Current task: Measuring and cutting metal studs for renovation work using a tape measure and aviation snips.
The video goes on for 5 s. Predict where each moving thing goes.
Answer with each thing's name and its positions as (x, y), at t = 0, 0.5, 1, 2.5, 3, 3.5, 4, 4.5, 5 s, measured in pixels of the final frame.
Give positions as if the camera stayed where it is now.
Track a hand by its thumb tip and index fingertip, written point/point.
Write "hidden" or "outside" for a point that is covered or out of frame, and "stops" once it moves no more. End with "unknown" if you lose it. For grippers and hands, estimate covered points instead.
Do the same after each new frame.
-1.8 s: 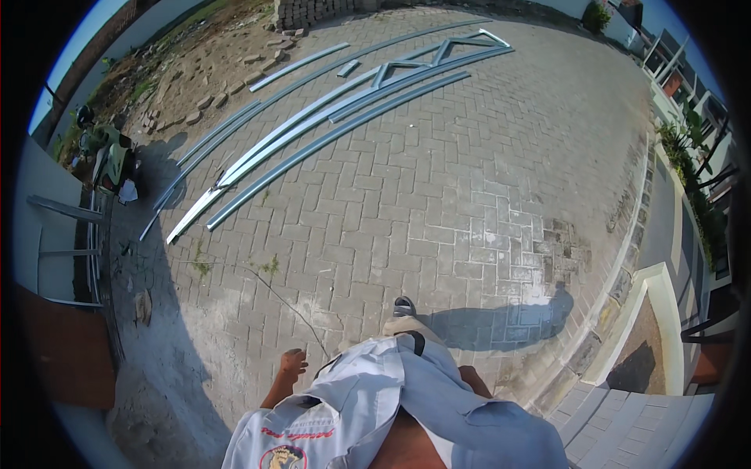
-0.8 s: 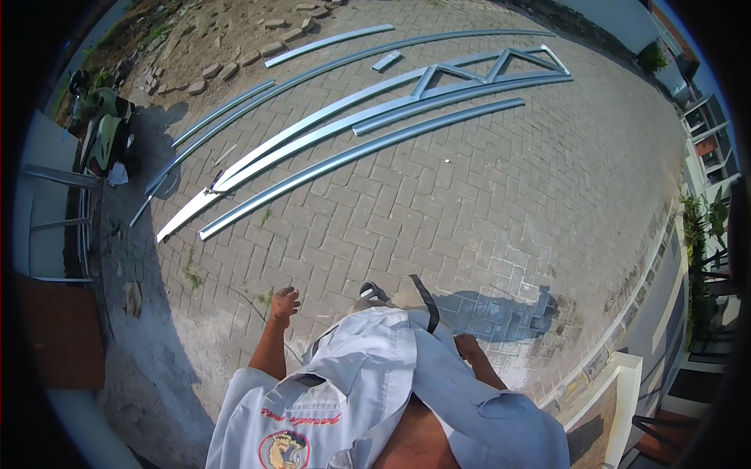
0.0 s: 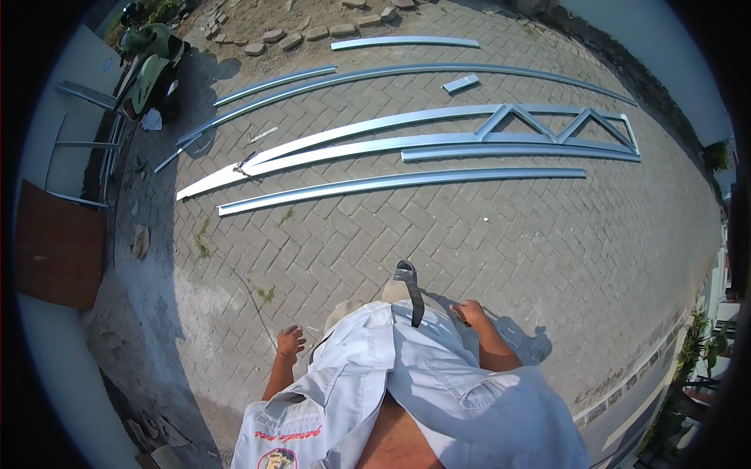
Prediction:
small tape measure: (462, 317) (468, 262) hidden (435, 265) (439, 292) stops
left hand: (301, 329)/(298, 326) (313, 321)/(311, 320) (297, 312)/(297, 313) (283, 307)/(283, 308) (278, 283)/(278, 284) (279, 274)/(278, 274) (281, 283)/(280, 283) stops
right hand: (453, 307)/(462, 310) (452, 251)/(463, 254) (438, 269)/(448, 268) (417, 254)/(430, 260) (426, 280)/(437, 287) (425, 282)/(433, 293) (426, 277)/(440, 285) stops

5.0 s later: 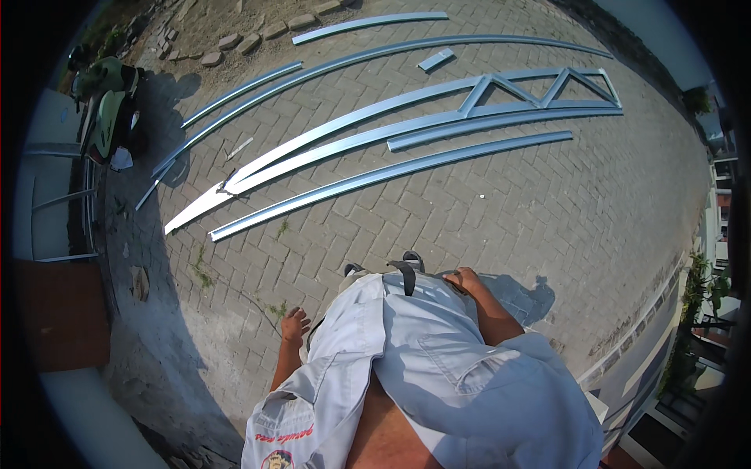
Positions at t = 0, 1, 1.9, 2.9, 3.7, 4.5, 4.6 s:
small tape measure: (455, 284) (456, 283) (466, 275) hidden hidden (245, 183) (244, 186)
left hand: (301, 309)/(299, 307) (299, 299)/(294, 293) (318, 331)/(316, 330) (302, 339)/(302, 338) (287, 346)/(290, 346) (230, 330)/(236, 331) (244, 332)/(249, 332)
right hand: (443, 276)/(456, 279) (447, 281)/(456, 288) (450, 269)/(459, 268) (411, 262)/(423, 258) (367, 238)/(375, 233) (235, 193)/(245, 184) (233, 198)/(243, 188)

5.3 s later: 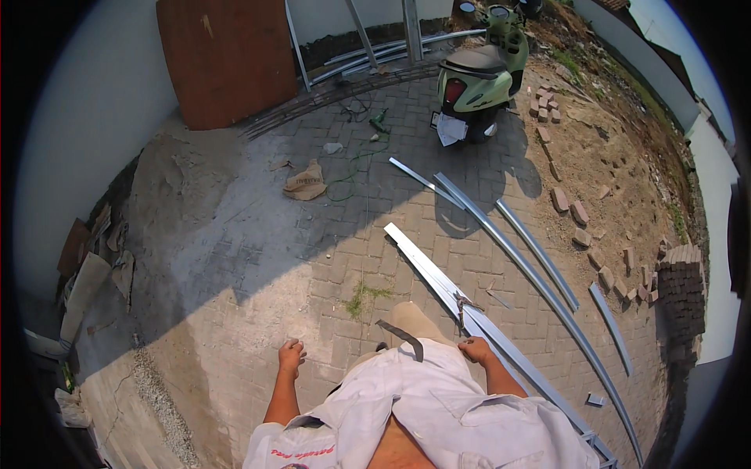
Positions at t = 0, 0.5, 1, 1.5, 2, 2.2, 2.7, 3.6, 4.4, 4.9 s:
small tape measure: hidden hidden hidden hidden (349, 293) (338, 302) (324, 314) hidden hidden hidden
left hand: (303, 344)/(300, 342) (308, 313)/(307, 315) (290, 236)/(289, 238) (253, 225)/(254, 227) (274, 188)/(275, 191) (281, 184)/(282, 187) (280, 196)/(285, 194) (296, 220)/(297, 221) (283, 225)/(278, 225) (275, 226)/(275, 225)
right hand: (458, 345)/(464, 348) (439, 323)/(450, 326) (426, 223)/(436, 230) (366, 279)/(382, 291) (350, 278)/(352, 290) (341, 285)/(336, 302) (326, 295)/(329, 314) (299, 344)/(289, 354) stops

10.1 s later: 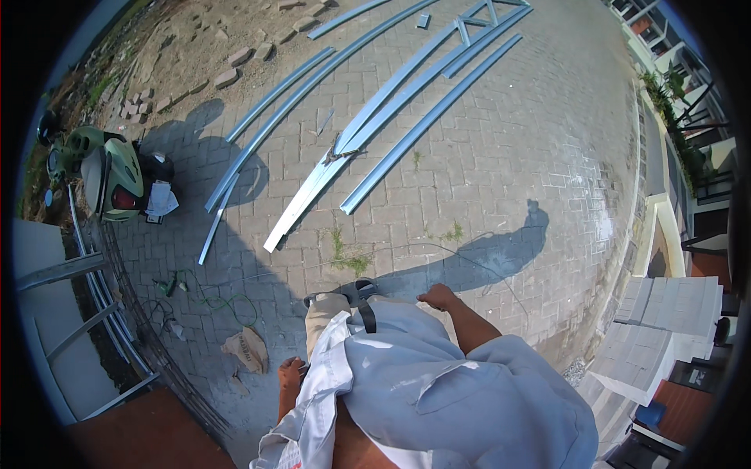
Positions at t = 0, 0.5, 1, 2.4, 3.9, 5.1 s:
left hand: (299, 358)/(299, 356) (290, 343)/(288, 340) (290, 343)/(290, 342) (308, 326)/(308, 328) (448, 130)/(439, 136) (508, 112)/(504, 116)
right hand: (417, 296)/(434, 304) (422, 296)/(437, 306) (416, 299)/(431, 304) (473, 296)/(478, 304) (517, 140)/(520, 147) (529, 90)/(530, 93)

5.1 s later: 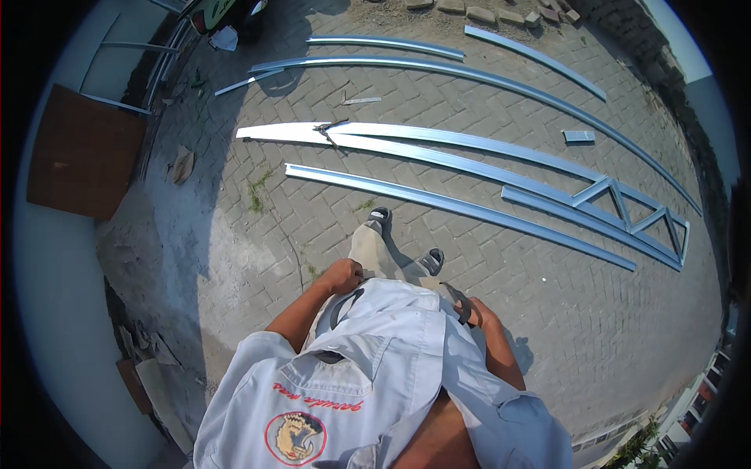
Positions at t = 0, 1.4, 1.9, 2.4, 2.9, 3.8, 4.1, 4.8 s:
left hand: (359, 281)/(358, 279) (365, 270)/(361, 267) (373, 277)/(370, 274) (378, 281)/(372, 277) (418, 261)/(412, 257) (526, 213)/(524, 215) (617, 236)/(614, 233) (624, 261)/(622, 258)
right hand: (456, 309)/(459, 311) (452, 301)/(451, 301) (458, 304)/(455, 306) (456, 302)/(456, 301) (474, 313)/(475, 316) (532, 339)/(524, 349) (535, 355)/(525, 358) (625, 359)/(621, 362)

